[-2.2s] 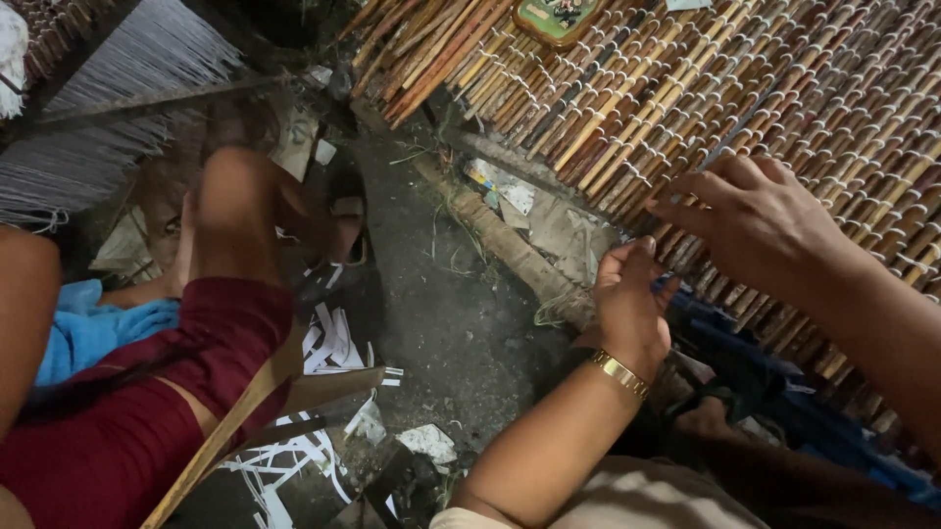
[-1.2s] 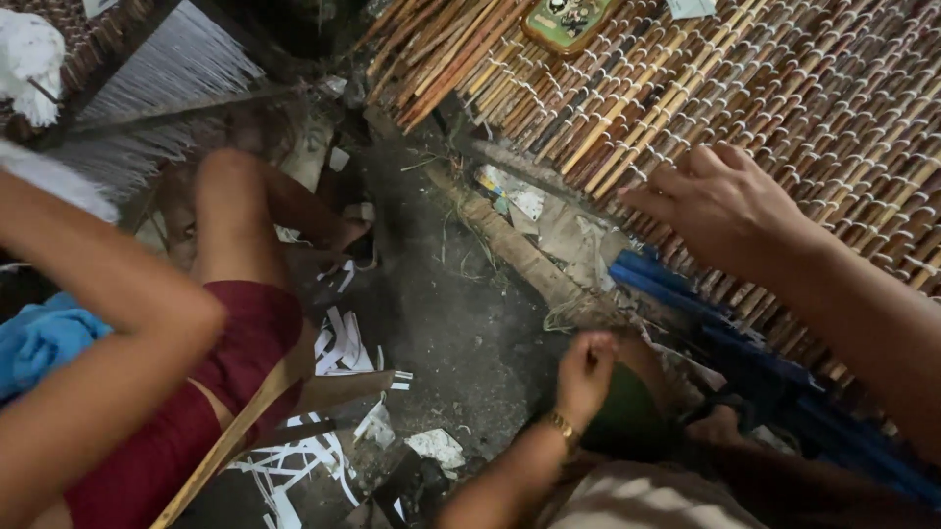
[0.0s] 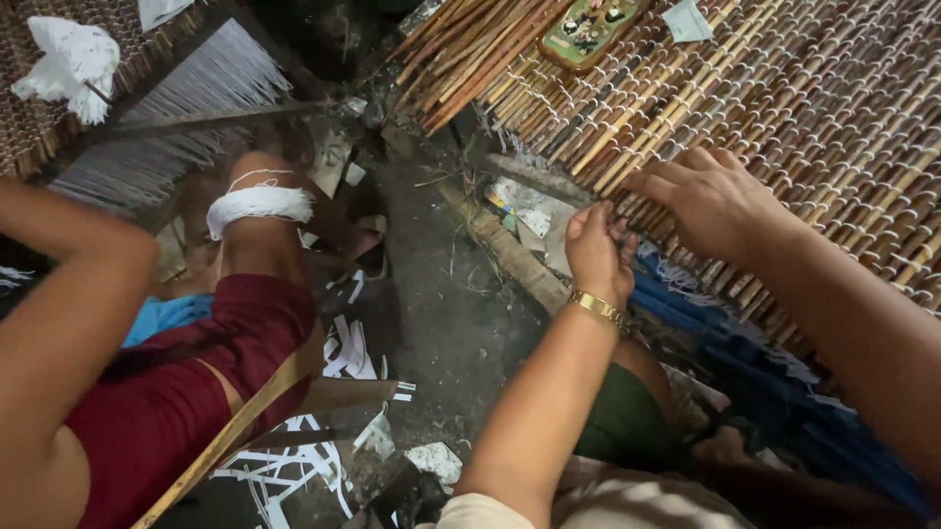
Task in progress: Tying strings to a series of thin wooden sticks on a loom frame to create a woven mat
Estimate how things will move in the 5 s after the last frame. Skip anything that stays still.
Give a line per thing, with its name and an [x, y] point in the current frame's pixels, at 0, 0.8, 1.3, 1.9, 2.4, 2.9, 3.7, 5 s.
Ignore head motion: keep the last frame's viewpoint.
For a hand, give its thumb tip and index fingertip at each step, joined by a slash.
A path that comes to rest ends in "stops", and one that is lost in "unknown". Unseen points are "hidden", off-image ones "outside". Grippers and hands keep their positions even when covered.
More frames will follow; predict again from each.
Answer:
left hand: [605, 203]/[603, 205] [612, 212]/[608, 215] [614, 211]/[606, 217] [595, 323]/[591, 344] [633, 368]/[633, 361] stops
right hand: [690, 196]/[622, 186] [670, 185]/[617, 179] [654, 206]/[618, 179] [656, 172]/[618, 172] [651, 171]/[584, 157] [640, 161]/[585, 163] [594, 147]/[558, 139] [569, 132]/[533, 122]

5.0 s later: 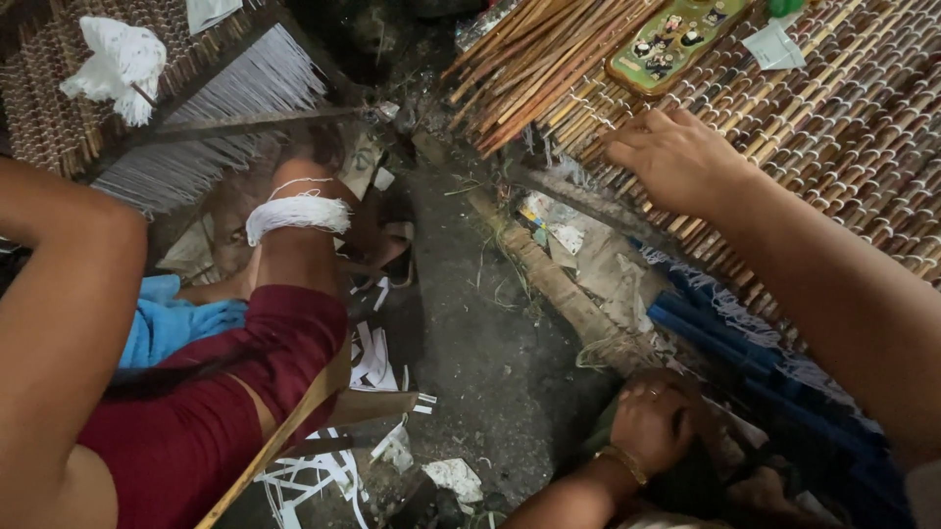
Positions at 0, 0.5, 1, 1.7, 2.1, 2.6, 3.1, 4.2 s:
phone in a green-gold cartoon case: [679, 40] [679, 40] [679, 40] [699, 23] outside outside [919, 177] [919, 177]
bundle of thin wooden sticks: [547, 56] [547, 56] [547, 56] [547, 56] [547, 56] [547, 56] [547, 56] outside
left hand: [686, 416]/[687, 409] [692, 421]/[691, 413] [619, 195]/[611, 191] [700, 85]/[660, 37] [723, 47]/[665, 28] [932, 227]/outside [668, 62]/outside [528, 143]/[497, 40]
right hand: [644, 167]/[602, 153] [626, 163]/[577, 139] [621, 171]/[606, 157] [597, 180]/[602, 169] [590, 182]/[594, 173] [574, 176]/[570, 163] [596, 178]/[582, 161] [610, 160]/[596, 160]

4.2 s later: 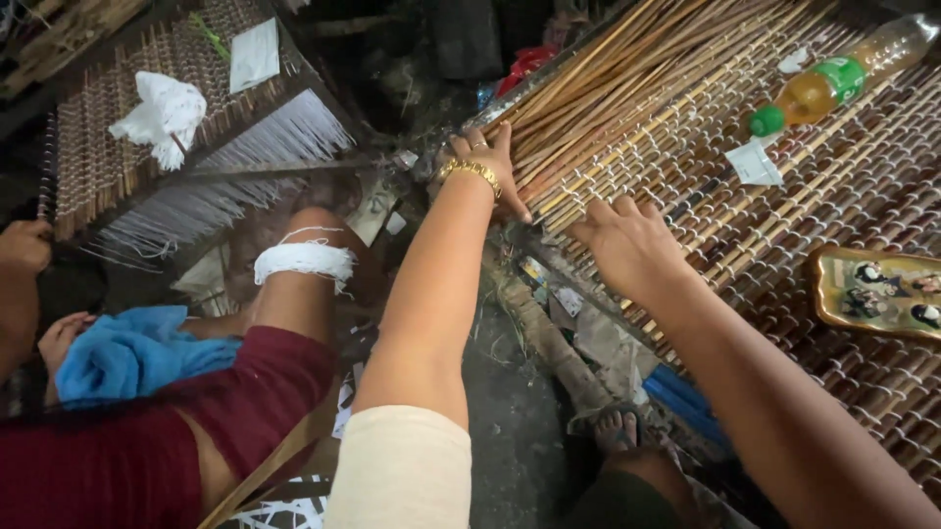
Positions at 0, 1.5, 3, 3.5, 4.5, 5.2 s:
bundle of thin wooden sticks: [610, 76] [625, 73] [653, 37] outside outside outside
left hand: [526, 219]/[505, 123] [503, 202]/[514, 120] [503, 171]/[513, 106] [484, 141]/[493, 97] [317, 168]/[289, 141] [221, 124]/[212, 128]
right hand: [602, 245]/[588, 243] [591, 241]/[583, 238] [590, 249]/[586, 243] [591, 247]/[594, 245] [592, 254]/[595, 253] [148, 304]/[133, 275]

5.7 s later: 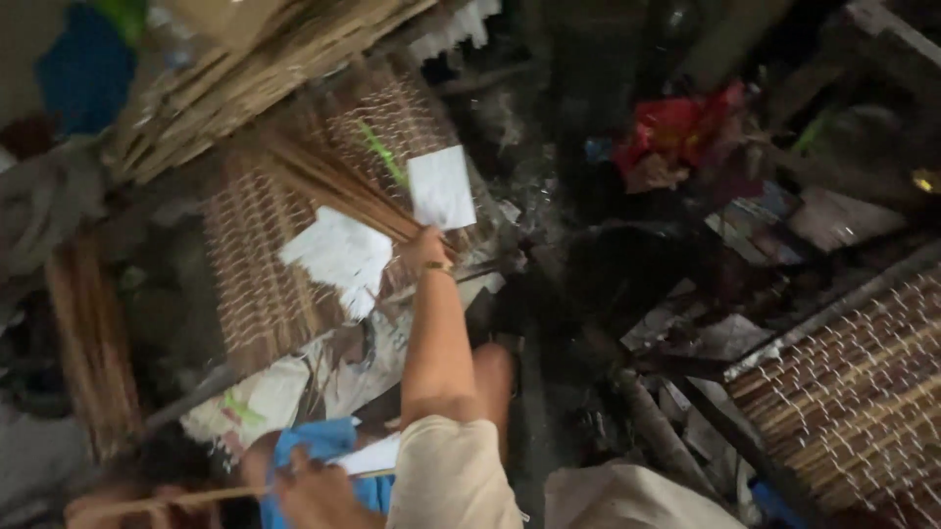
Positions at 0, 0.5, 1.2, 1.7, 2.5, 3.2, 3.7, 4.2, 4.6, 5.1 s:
bundle of thin wooden sticks: [346, 188] [363, 165] [423, 221] stops
left hand: [439, 225]/[410, 234] [445, 191]/[420, 214] [613, 465]/[596, 442] outside/[613, 528] outside outside outside outside outside outside

